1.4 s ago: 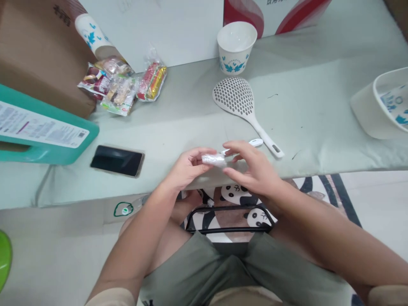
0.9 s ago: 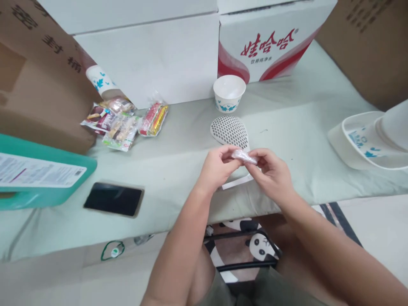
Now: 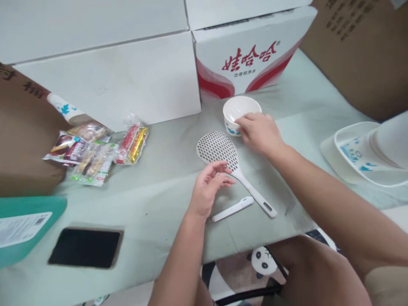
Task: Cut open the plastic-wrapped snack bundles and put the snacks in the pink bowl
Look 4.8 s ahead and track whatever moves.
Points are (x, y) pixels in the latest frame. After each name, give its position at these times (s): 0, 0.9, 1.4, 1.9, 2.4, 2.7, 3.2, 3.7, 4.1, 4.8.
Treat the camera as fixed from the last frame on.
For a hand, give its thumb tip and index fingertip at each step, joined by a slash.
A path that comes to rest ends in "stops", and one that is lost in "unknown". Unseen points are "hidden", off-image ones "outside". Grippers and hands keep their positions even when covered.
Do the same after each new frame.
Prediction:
white paper cup with blue leaf print: (241, 115) (293, 91) (306, 75) stops
wrapped red and yellow sausage bundle: (133, 143) (133, 143) (133, 143) (133, 143) (133, 143) (133, 143) (133, 143) (136, 145) (129, 151) (129, 151)
maroon and white snack packet: (66, 148) (66, 148) (66, 148) (66, 148) (66, 148) (68, 157) (79, 160) (81, 165) (83, 174) (71, 177)
clear and green snack packet: (95, 163) (95, 163) (95, 163) (95, 163) (95, 163) (106, 174) (117, 175) (116, 179) (127, 189) (103, 182)
left hand: (227, 173)/(227, 165) (307, 101)/(305, 106) (325, 100)/(335, 75) (187, 200)/(195, 195) (117, 197)/(118, 194) (103, 201)/(105, 200) (103, 208)/(104, 210) (82, 214)/(83, 217) (63, 222)/(77, 207) (64, 220)/(73, 208)
right hand: (242, 129)/(236, 128) (310, 175)/(319, 160) (305, 175)/(308, 162) (222, 218)/(214, 213) (90, 172)/(86, 165) (73, 171)/(57, 155) (86, 174)/(71, 159) (91, 176)/(78, 166) (94, 184)/(84, 173) (211, 187)/(213, 173)

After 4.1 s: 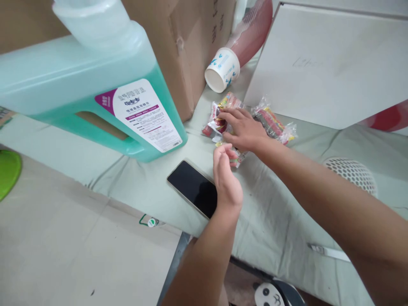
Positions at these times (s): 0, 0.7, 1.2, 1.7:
white slotted spoon: (352, 177) (352, 177) (359, 193) hidden
clear and green snack packet: (233, 153) (241, 137) stops
left hand: (221, 153)/(232, 147) (225, 152)/(235, 147) (261, 167)/(269, 171) (239, 159)/(247, 163)
right hand: (225, 133)/(216, 119) (371, 214)/(368, 200) (400, 276)/(406, 277) unknown

